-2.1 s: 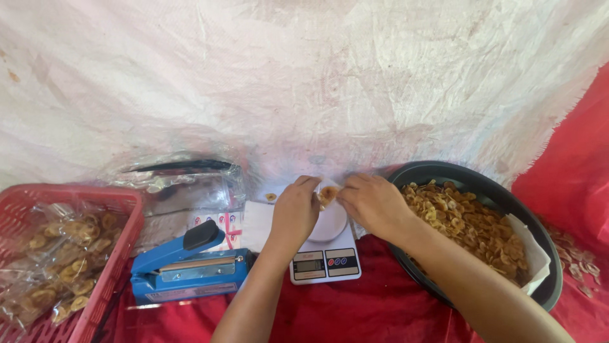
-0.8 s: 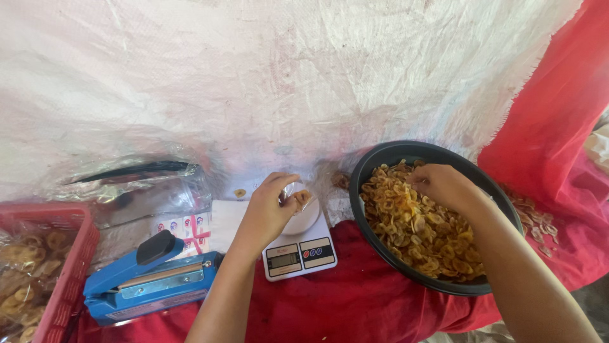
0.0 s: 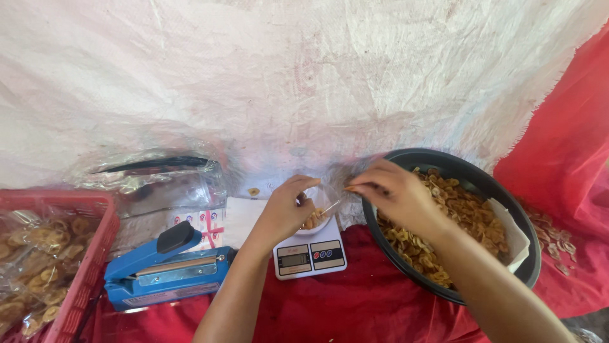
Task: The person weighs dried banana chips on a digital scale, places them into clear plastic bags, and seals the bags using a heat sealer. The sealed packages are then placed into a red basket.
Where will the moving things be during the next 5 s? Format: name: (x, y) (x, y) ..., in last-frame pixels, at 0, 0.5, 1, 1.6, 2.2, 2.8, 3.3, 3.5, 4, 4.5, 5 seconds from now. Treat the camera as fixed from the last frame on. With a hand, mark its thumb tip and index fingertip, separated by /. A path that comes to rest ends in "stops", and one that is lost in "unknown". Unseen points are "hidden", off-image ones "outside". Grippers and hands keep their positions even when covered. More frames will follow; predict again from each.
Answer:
clear plastic bag of banana chips: (318, 212) (309, 205) (330, 217) (314, 213) (319, 216) (311, 210) (305, 199) (298, 193) (298, 209) (303, 208) (300, 205)
left hand: (309, 203)/(319, 182) (303, 201)/(311, 182) (326, 213)/(337, 192) (310, 205)/(320, 182) (313, 208)/(321, 184) (305, 204)/(313, 181) (294, 198)/(309, 178) (289, 195)/(302, 186) (294, 209)/(304, 206) (291, 232)/(305, 228) (311, 216)/(309, 210)
right hand: (359, 190)/(355, 183) (409, 219)/(415, 216) (369, 197)/(360, 188) (399, 211)/(394, 204) (365, 194)/(358, 186) (401, 200)/(398, 193) (318, 192)/(313, 187) (313, 190)/(311, 183) (329, 224)/(317, 220) (359, 215)/(351, 211) (404, 202)/(395, 200)

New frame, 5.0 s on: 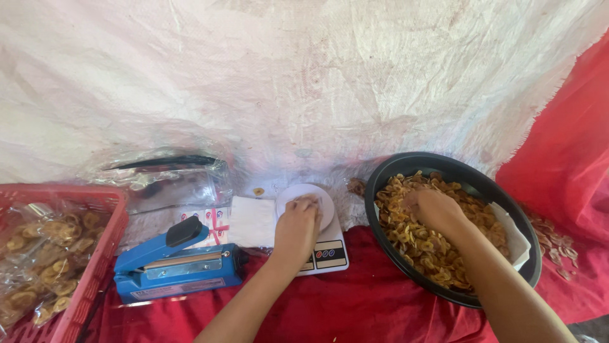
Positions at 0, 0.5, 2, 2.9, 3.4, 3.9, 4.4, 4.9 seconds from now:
left hand: (319, 214)/(318, 209) (309, 198)/(313, 182) (302, 196)/(312, 179) (309, 200)/(316, 182) (306, 198)/(313, 181) (308, 201)/(315, 182) (302, 197)/(311, 186) (298, 213)/(307, 213)
right hand: (413, 205)/(403, 203) (380, 194)/(375, 190) (427, 208)/(425, 197) (371, 193)/(371, 190) (396, 202)/(395, 198) (370, 191)/(368, 183) (333, 191)/(325, 182) (360, 195)/(356, 188)

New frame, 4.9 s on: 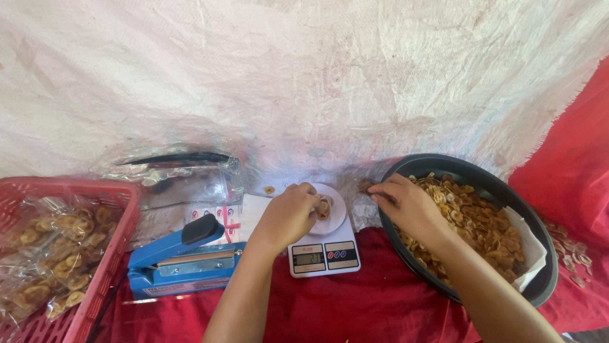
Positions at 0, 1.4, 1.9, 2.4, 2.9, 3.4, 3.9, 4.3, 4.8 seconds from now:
left hand: (313, 215)/(322, 215) (311, 204)/(316, 195) (302, 211)/(308, 198) (307, 220)/(317, 217) (317, 221)/(320, 212) (314, 223)/(319, 217) (308, 224)/(311, 218) (300, 218)/(304, 217) (316, 226)/(319, 220)
right hand: (376, 198)/(372, 190) (404, 208)/(404, 204) (343, 251)/(340, 243) (353, 228)/(348, 220) (350, 240)/(332, 222) (430, 207)/(420, 202) (416, 214)/(416, 214) (332, 233)/(328, 226) (348, 242)/(333, 226)

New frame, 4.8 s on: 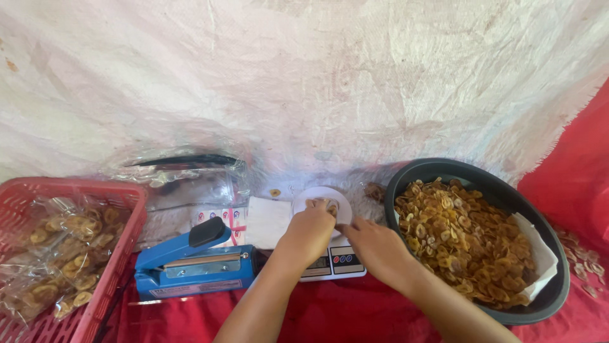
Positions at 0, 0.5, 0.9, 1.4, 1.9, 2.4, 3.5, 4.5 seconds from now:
clear plastic bag of banana chips: (329, 208) (329, 213) (335, 207) (314, 173) (320, 173) (320, 176) (317, 182) (315, 188)
left hand: (324, 226)/(327, 221) (307, 208)/(306, 208) (318, 207)/(313, 203) (305, 162)/(292, 138) (308, 162)/(316, 163) (307, 160)/(311, 158) (295, 159)/(304, 161) (299, 162)/(305, 164)
right hand: (357, 242)/(341, 226) (352, 211)/(356, 209) (356, 198)/(358, 194) (338, 170)/(337, 151) (334, 158)/(329, 158) (339, 161)/(333, 154) (336, 159)/(327, 155) (334, 165)/(323, 164)

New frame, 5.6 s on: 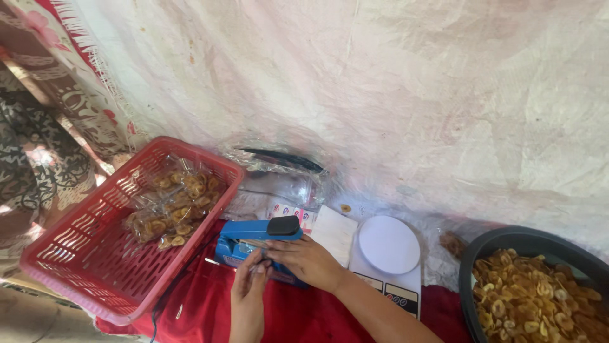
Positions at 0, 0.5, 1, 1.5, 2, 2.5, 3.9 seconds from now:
clear plastic bag of banana chips: (271, 248) (270, 253) (263, 254) (263, 232) (264, 232) stops
left hand: (260, 267)/(258, 251) (265, 262)/(261, 251) (268, 262)/(256, 253) (268, 262)/(249, 249) (267, 262)/(245, 246) (273, 264)/(247, 246) (272, 260)/(259, 254)
right hand: (284, 261)/(267, 252) (285, 279)/(268, 259) (310, 236)/(300, 218) (286, 253)/(279, 235) (285, 250)/(277, 234) (290, 254)/(282, 237) (293, 254)/(288, 242)

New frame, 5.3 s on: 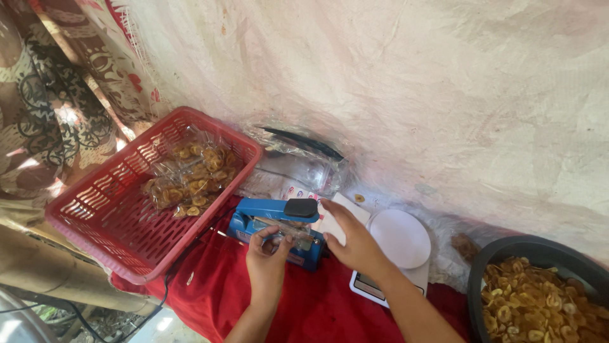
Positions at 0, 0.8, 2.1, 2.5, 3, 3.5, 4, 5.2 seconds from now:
clear plastic bag of banana chips: (285, 232) (287, 216) (290, 211) (292, 213) (291, 213) (293, 232) (345, 247) (386, 258)
left hand: (289, 238)/(277, 230) (290, 239)/(276, 232) (282, 237)/(288, 241) (286, 237)/(290, 245) (288, 238)/(292, 245) (287, 234)/(293, 241) (339, 232)/(343, 240) (383, 253)/(383, 241)
right hand: (324, 237)/(320, 202) (316, 241)/(310, 220) (311, 240)/(307, 224) (312, 242)/(308, 226) (312, 241)/(308, 225) (309, 234)/(306, 212) (350, 240)/(339, 224) (393, 249)/(388, 238)

